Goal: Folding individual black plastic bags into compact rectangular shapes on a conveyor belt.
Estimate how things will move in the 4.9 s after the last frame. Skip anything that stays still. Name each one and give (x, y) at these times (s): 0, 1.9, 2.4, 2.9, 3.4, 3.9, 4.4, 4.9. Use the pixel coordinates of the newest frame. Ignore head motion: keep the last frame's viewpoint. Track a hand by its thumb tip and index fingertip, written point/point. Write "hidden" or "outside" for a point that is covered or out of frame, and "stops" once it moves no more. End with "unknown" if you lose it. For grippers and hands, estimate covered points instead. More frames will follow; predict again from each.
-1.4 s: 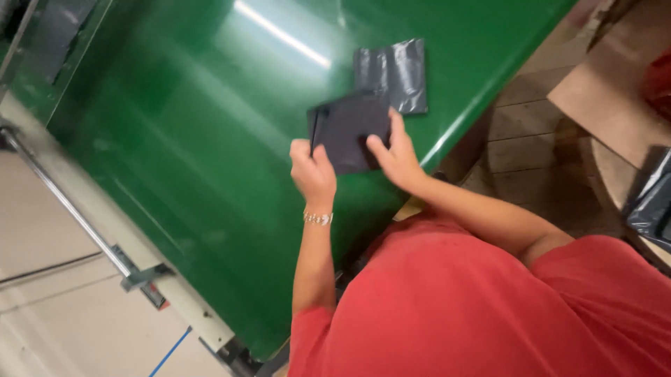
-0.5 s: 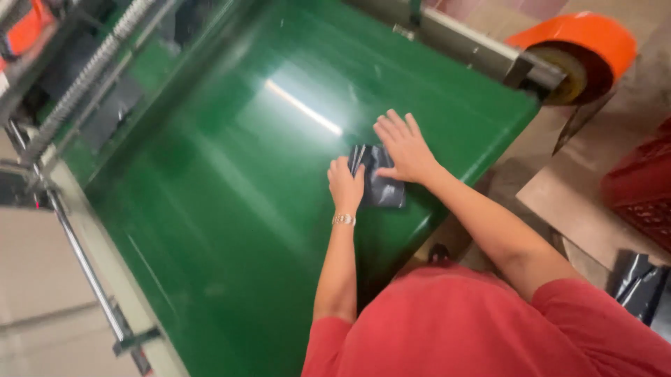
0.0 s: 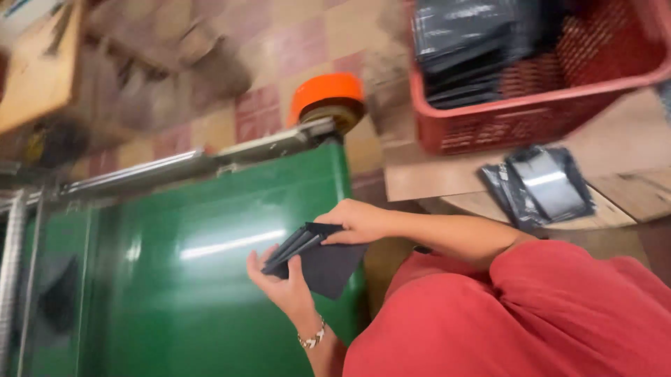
glossy black plastic bag: hidden (68, 294) (68, 294) (68, 294) (68, 294) (68, 294) (68, 294) (202, 308)
left hand: (292, 258)/(253, 254) (342, 318)/(342, 312) outside outside outside outside outside (255, 314)/(249, 317)

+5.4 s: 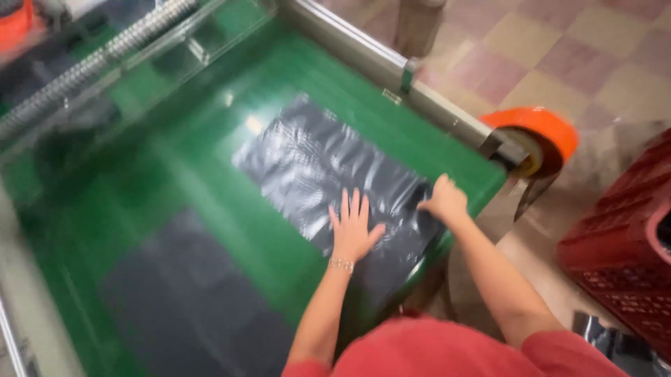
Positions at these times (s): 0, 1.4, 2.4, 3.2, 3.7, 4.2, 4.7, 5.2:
glossy black plastic bag: (341, 194) (338, 184) (339, 204) (353, 217) (362, 220) (353, 228) (378, 218) (379, 215)
left hand: (384, 228)/(366, 201) (373, 271)/(365, 263) (279, 200)/(272, 202) (278, 232)/(311, 219) (343, 231)/(330, 215) (355, 272)/(330, 249) (347, 216)/(361, 230) (346, 299)/(316, 280)
right hand: (416, 210)/(443, 185) (421, 181)/(418, 163) (350, 160)/(362, 141) (394, 192)/(386, 187) (381, 211)/(365, 199) (376, 211)/(372, 188) (399, 243)/(399, 249) (396, 253)/(396, 241)

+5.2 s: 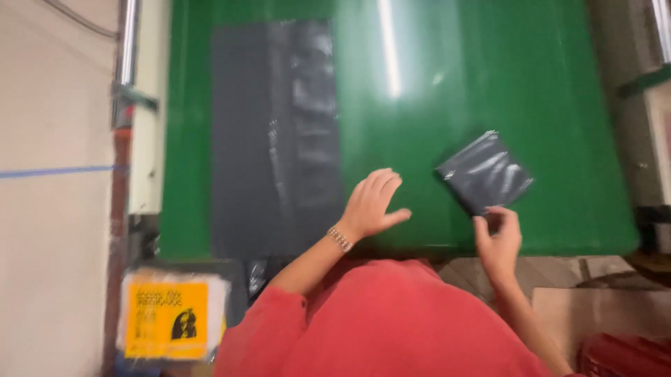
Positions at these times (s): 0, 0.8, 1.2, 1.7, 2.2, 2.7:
black plastic bag: (277, 139) (277, 144) (276, 139) (284, 151) (307, 120) (308, 122)
left hand: (412, 215)/(400, 180) (310, 241)/(311, 227) (219, 235)/(227, 227) (207, 206)/(211, 199) (242, 61)/(238, 60) (260, 80)/(270, 85)
right hand: (475, 218)/(487, 210) (333, 229)/(314, 198) (316, 215)/(304, 218) (337, 212)/(329, 201) (346, 79)/(354, 73) (333, 64)/(341, 54)

